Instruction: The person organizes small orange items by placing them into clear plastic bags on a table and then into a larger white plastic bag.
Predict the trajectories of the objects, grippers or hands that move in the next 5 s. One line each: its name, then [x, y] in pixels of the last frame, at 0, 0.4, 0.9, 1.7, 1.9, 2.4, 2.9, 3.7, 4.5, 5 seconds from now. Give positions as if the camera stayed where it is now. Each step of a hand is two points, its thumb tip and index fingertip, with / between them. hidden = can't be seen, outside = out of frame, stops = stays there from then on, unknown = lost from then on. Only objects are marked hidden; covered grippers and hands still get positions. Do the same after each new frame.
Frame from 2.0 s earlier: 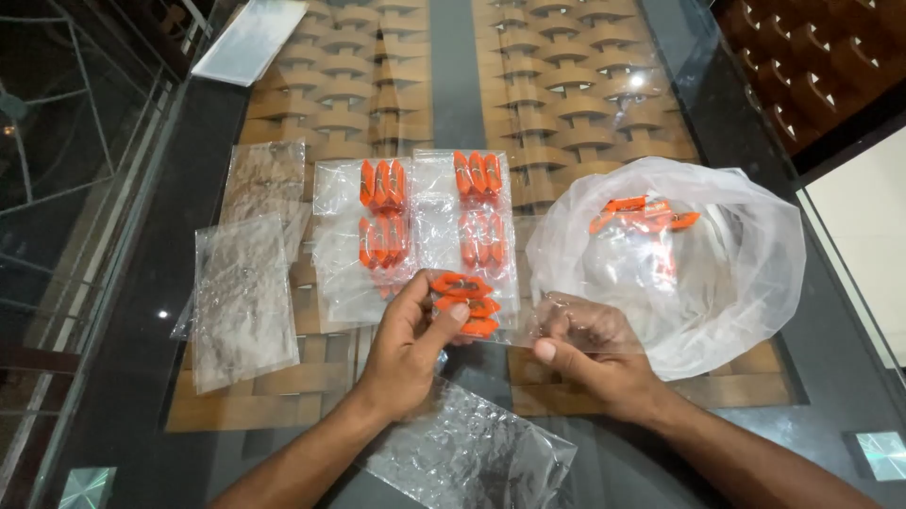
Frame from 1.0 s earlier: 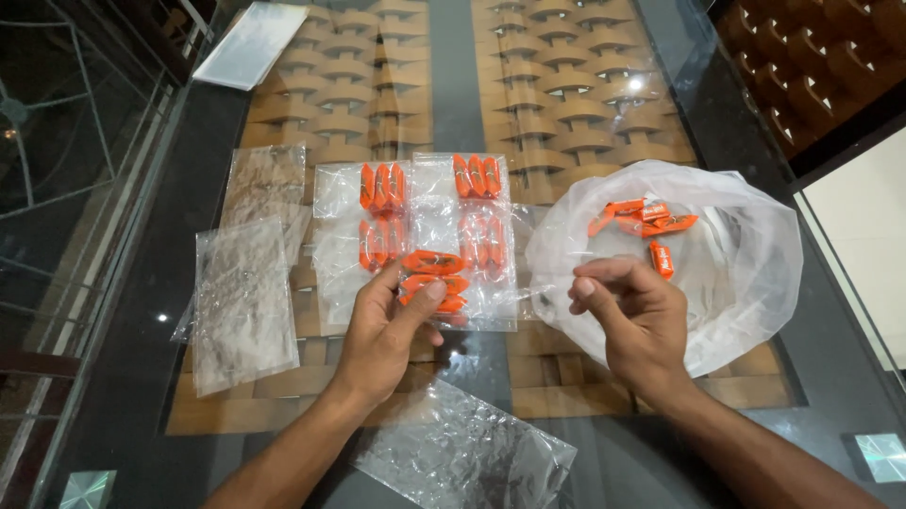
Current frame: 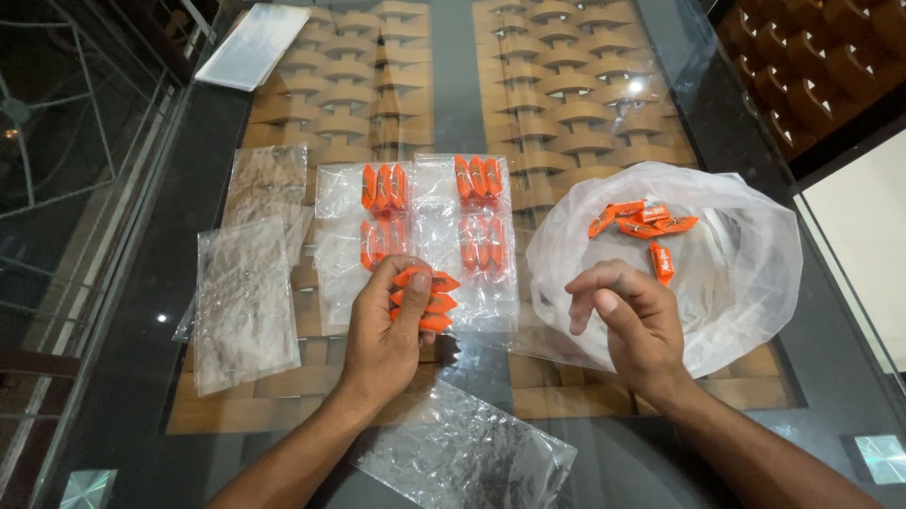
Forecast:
clear plastic bag with orange clips: [501, 297] [501, 299] [501, 293] [502, 293] [502, 296] [502, 299] [505, 304] [504, 308] [505, 303] [498, 343]
left hand: [423, 269]/[435, 280] [422, 272]/[450, 279] [448, 290]/[448, 277] [439, 279]/[446, 280] [448, 285]/[453, 282] [439, 286]/[448, 289] [450, 293]/[454, 293] [450, 293]/[449, 300] [452, 298]/[458, 284] [462, 310]/[467, 320]
right hand: [599, 290]/[570, 285] [590, 287]/[570, 292] [585, 283]/[570, 268] [602, 268]/[572, 279] [591, 270]/[571, 265] [593, 273]/[571, 271] [577, 279]/[562, 272] [585, 276]/[569, 301] [594, 271]/[576, 280] [558, 362]/[538, 338]

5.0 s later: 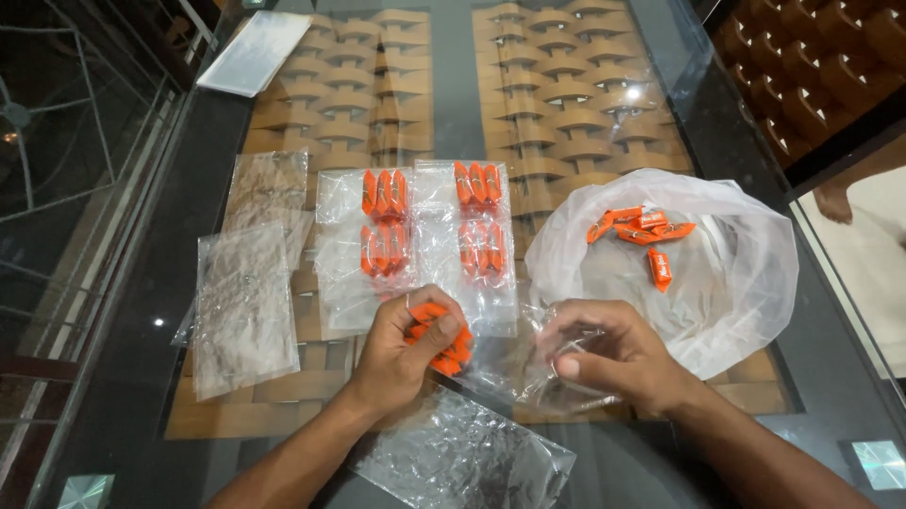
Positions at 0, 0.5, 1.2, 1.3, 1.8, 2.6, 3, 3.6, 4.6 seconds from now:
clear plastic bag with orange clips: [498, 348] [509, 313] [526, 328] [528, 326] [503, 295] [511, 306] [510, 313] [512, 318] [508, 328]
left hand: [463, 315]/[467, 325] [454, 306]/[467, 305] [488, 342]/[493, 320] [489, 336]/[494, 317] [419, 280]/[433, 266] [465, 308]/[463, 289] [461, 300]/[467, 306] [480, 321]/[479, 303] [481, 315]/[480, 321]
right hand: [558, 367]/[538, 344] [585, 293]/[564, 288] [541, 328]/[533, 323] [549, 322]/[537, 314] [589, 298]/[570, 274] [581, 290]/[572, 277] [578, 290]/[568, 300] [565, 302]/[556, 291] [570, 302]/[557, 310]

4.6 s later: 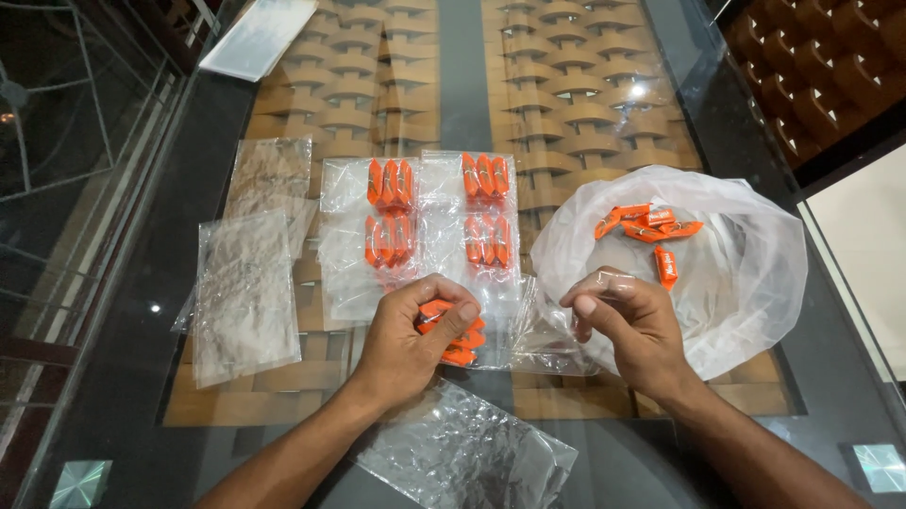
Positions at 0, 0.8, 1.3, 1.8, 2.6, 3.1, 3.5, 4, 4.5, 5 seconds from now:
clear plastic bag with orange clips: [515, 322] [517, 325] [505, 309] [514, 309] [502, 305] stops
left hand: [489, 309]/[488, 315] [489, 333]/[487, 316] [451, 283]/[459, 288] [479, 312]/[480, 290] [447, 290]/[446, 283] [460, 302]/[461, 289] [457, 318]/[470, 295] stops
right hand: [579, 298]/[565, 306] [571, 306]/[567, 298] [623, 281]/[581, 304] [597, 296]/[594, 270] [588, 294]/[571, 298] [579, 296]/[565, 306] [582, 309]/[574, 313] [582, 302]/[568, 304] [554, 289]/[545, 296] [558, 305]/[548, 309]

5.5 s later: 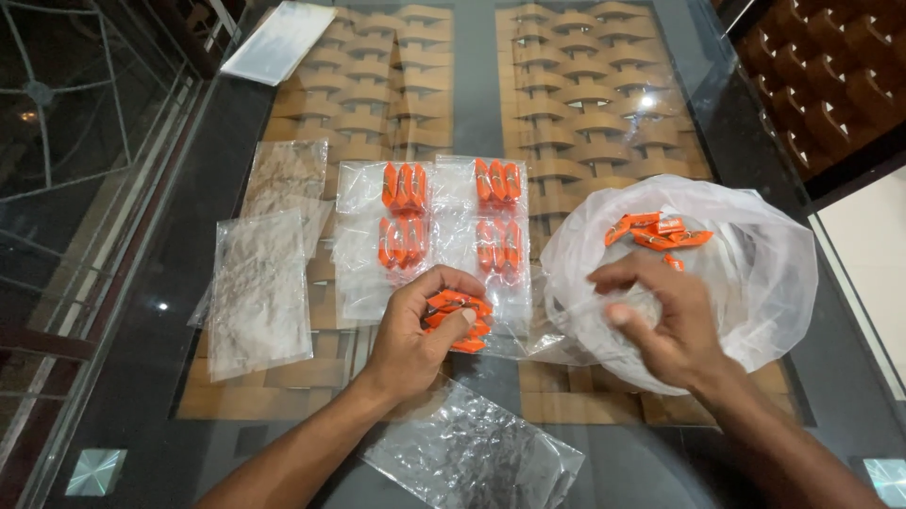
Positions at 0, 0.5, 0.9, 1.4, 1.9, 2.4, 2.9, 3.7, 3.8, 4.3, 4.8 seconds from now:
large white plastic bag: [679, 281] [671, 284] [663, 290] [668, 290] [674, 312] stops
left hand: [469, 309]/[481, 291] [469, 309]/[480, 298] [468, 311]/[479, 300] [466, 309]/[477, 298] [463, 310]/[476, 292] [468, 312]/[481, 292] [466, 305]/[478, 294] [486, 306]/[478, 290] [483, 305]/[475, 292] [477, 310]/[474, 291] [463, 292]/[474, 290]
right hand: [605, 306]/[594, 285] [599, 298]/[625, 221] [612, 290]/[616, 239] [599, 300]/[611, 256] [567, 350]/[583, 332] [667, 251]/[590, 290] [591, 300]/[591, 310] [602, 285]/[612, 320] [607, 283]/[608, 317] [586, 312]/[593, 275] [604, 303]/[596, 273]

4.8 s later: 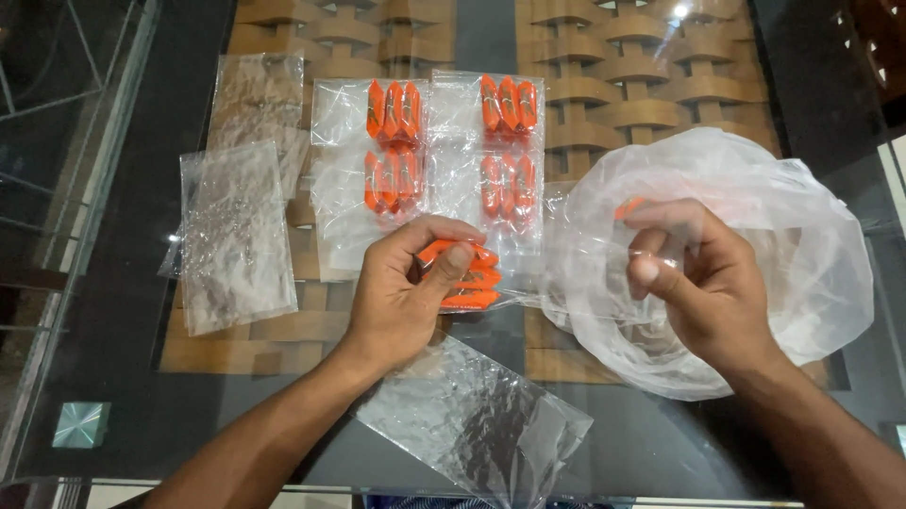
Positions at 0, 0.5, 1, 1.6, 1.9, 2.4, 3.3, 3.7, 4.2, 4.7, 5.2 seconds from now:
clear plastic bag with orange clips: [532, 254] [536, 271] [523, 267] [512, 248] [511, 251] [520, 225] [532, 223] [538, 213] [544, 218] [549, 265] [566, 269]
left hand: [464, 248]/[479, 242] [481, 299]/[490, 256] [462, 281]/[466, 256] [430, 253]/[441, 248] [435, 256]/[438, 245] [449, 282]/[453, 231] [456, 289]/[466, 229] [454, 283]/[453, 222] [467, 299]/[468, 236] [506, 320]/[505, 265] [507, 310]/[520, 276]
right hand: [636, 261]/[628, 224] [618, 279]/[602, 273] [614, 272]/[617, 259] [650, 251]/[663, 235] [636, 261]/[652, 237] [623, 264]/[653, 229] [559, 344]/[536, 312] [676, 250]/[722, 208] [666, 237]/[707, 193] [537, 350]/[537, 296] [539, 329]/[546, 320]

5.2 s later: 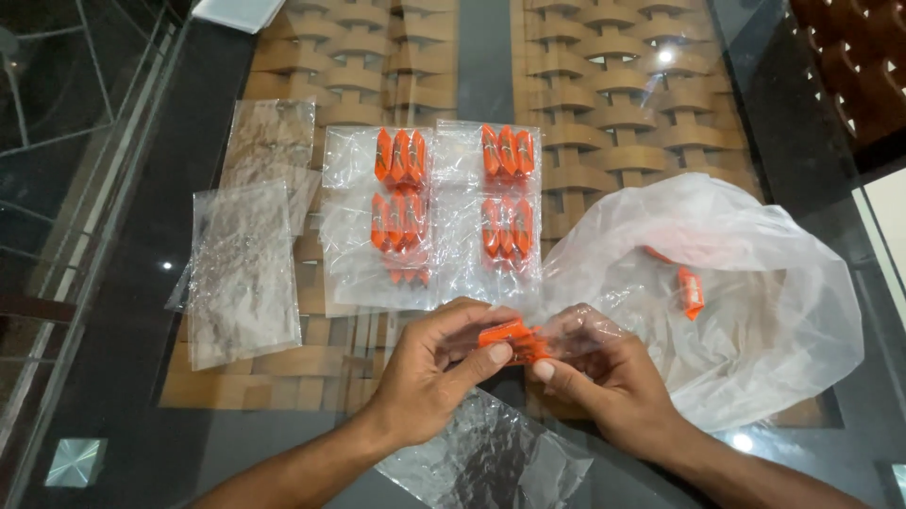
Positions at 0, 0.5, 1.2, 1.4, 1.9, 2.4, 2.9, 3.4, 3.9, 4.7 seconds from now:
clear plastic bag with orange clips: [563, 308] [561, 307] [566, 289] [565, 292] [564, 293] [570, 293] [577, 299] [556, 284] [539, 284] [523, 318]
left hand: [508, 348]/[519, 315] [501, 334]/[512, 322] [515, 357]/[516, 313] [516, 353]/[520, 315] [513, 350]/[513, 331] [510, 343]/[526, 322] [512, 363]/[519, 314] [485, 343]/[493, 302] [464, 315]/[471, 285] [433, 288]/[450, 292]
right hand: [538, 366]/[545, 357] [543, 362]/[532, 333] [546, 357]/[541, 326] [545, 361]/[540, 334] [541, 364]/[534, 340] [543, 360]/[541, 339] [556, 362]/[561, 343] [602, 327]/[574, 324] [605, 342]/[601, 335] [699, 381]/[647, 386]

